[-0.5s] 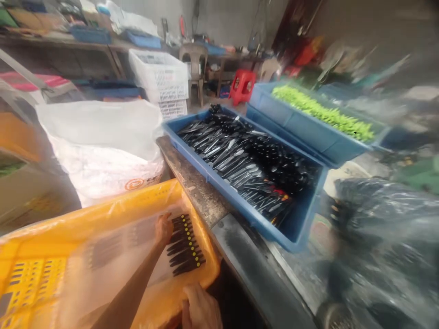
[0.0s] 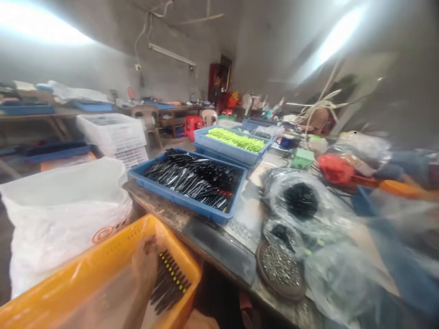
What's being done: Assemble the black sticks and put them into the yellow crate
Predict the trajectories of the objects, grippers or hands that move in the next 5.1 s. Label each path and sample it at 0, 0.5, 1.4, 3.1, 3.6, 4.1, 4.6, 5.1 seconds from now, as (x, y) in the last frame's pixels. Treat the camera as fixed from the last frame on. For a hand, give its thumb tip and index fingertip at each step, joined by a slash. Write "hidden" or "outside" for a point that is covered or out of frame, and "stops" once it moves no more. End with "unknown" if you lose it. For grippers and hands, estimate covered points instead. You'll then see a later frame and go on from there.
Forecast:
long black plastic stick: hidden hidden hidden hidden hidden hidden (236, 206) outside

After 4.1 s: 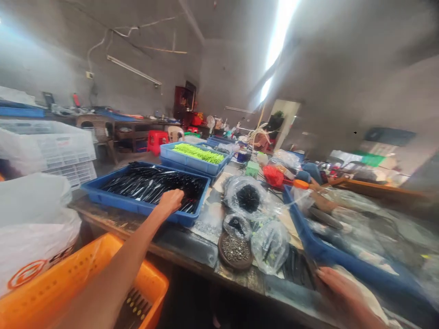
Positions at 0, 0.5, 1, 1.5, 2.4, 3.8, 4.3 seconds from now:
long black plastic stick: hidden (198, 199) (248, 269) (254, 297) (238, 294) (227, 293) (224, 293)
short black plastic stick: (312, 270) (273, 271) (276, 305) (274, 297) (295, 256) hidden hidden
left hand: (177, 199)/(181, 200) (201, 195)/(195, 195) (250, 270)/(242, 266) (262, 309)/(263, 301) (247, 291)/(240, 293) (239, 293)/(234, 296) (234, 292)/(230, 295)
right hand: (317, 270)/(320, 277) (276, 270)/(267, 260) (280, 278)/(273, 278) (269, 294)/(275, 312) (282, 253)/(279, 254) (240, 226)/(236, 224) (242, 225)/(238, 223)

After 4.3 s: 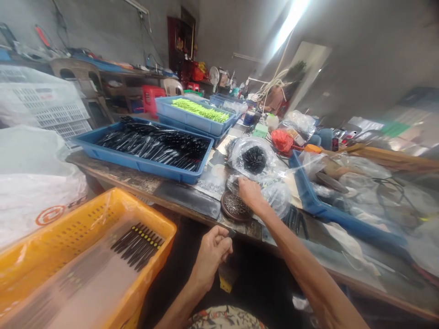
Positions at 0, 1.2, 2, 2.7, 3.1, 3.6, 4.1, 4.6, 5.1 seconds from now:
long black plastic stick: (224, 238) (226, 237) (240, 241) (236, 242) stops
short black plastic stick: hidden hidden (260, 225) (256, 228) (245, 236) (247, 240) (245, 240) (245, 240) (240, 238)
left hand: (233, 238)/(229, 239) (236, 236)/(231, 238) (249, 237)/(244, 242) (244, 236)/(241, 241) (240, 236)/(234, 238) stops
right hand: (243, 185)/(239, 183) (244, 182)/(243, 189) (248, 226)/(245, 228) (241, 225)/(242, 231) (247, 231)/(245, 241) (251, 240)/(246, 239) (248, 243)/(244, 239) (247, 247)/(239, 241) (239, 245)/(239, 245)

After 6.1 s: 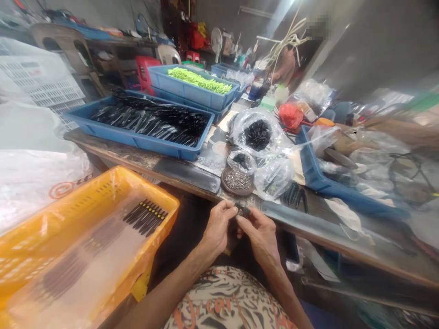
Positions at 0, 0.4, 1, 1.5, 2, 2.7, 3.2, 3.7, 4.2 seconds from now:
long black plastic stick: (237, 216) (239, 220) (240, 225) (241, 226) (239, 229) (240, 225) (242, 221) (246, 229) (245, 231)
short black plastic stick: (242, 212) (245, 215) (244, 221) (245, 223) (244, 222) (245, 220) (247, 217) (251, 225) (249, 226)
left hand: (242, 208)/(235, 210) (244, 217)/(237, 216) (245, 218)/(238, 218) (247, 220)/(241, 223) (248, 217)/(247, 223) (248, 220)/(246, 219) (249, 218)/(249, 219) (252, 226)/(247, 226) (254, 219)/(253, 226)
right hand: (237, 216)/(239, 215) (241, 217)/(245, 224) (246, 215)/(244, 219) (247, 216)/(251, 224) (249, 214)/(254, 223) (251, 217)/(251, 221) (248, 215)/(251, 221) (256, 220)/(250, 218) (256, 217)/(257, 223)

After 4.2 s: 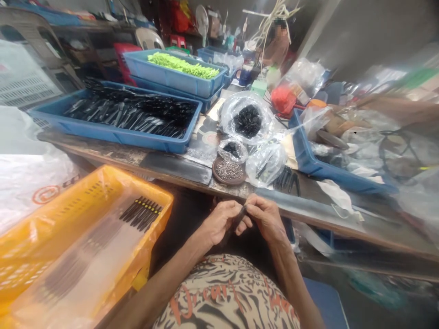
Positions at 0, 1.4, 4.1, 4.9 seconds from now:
long black plastic stick: (237, 220) (228, 213) hidden hidden
left hand: (245, 207)/(244, 214) (238, 201)/(229, 207) unknown
right hand: (247, 205)/(248, 211) (259, 194)/(258, 204) unknown

